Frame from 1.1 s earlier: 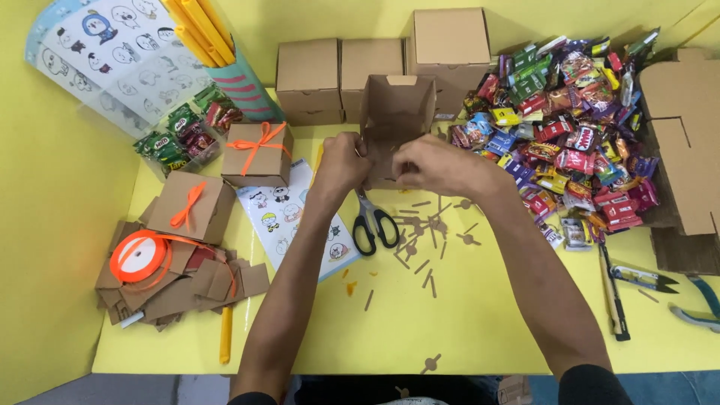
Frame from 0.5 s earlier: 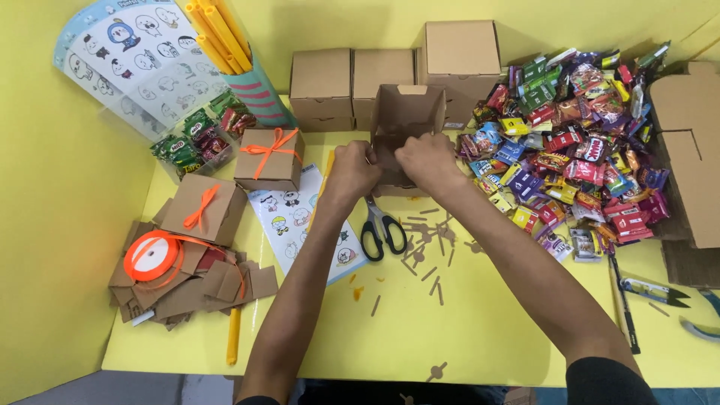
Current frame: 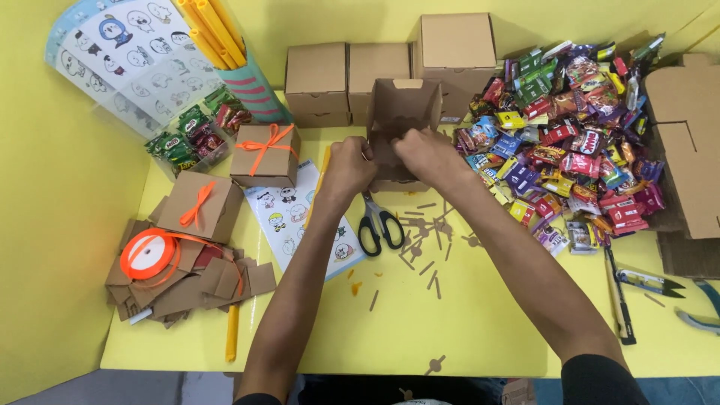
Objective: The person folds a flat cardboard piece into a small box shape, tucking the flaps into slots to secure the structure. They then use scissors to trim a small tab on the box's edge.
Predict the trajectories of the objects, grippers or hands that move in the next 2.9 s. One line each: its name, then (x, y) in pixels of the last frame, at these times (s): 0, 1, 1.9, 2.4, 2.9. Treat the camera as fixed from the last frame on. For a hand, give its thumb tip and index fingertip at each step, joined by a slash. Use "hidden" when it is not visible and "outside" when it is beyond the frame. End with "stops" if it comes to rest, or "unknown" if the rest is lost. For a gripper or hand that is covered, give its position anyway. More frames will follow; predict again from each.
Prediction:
right hand: (416, 148)/(409, 158) (407, 191)/(409, 195) (386, 171)/(392, 173) (406, 178)/(393, 184) (405, 179)/(398, 182)

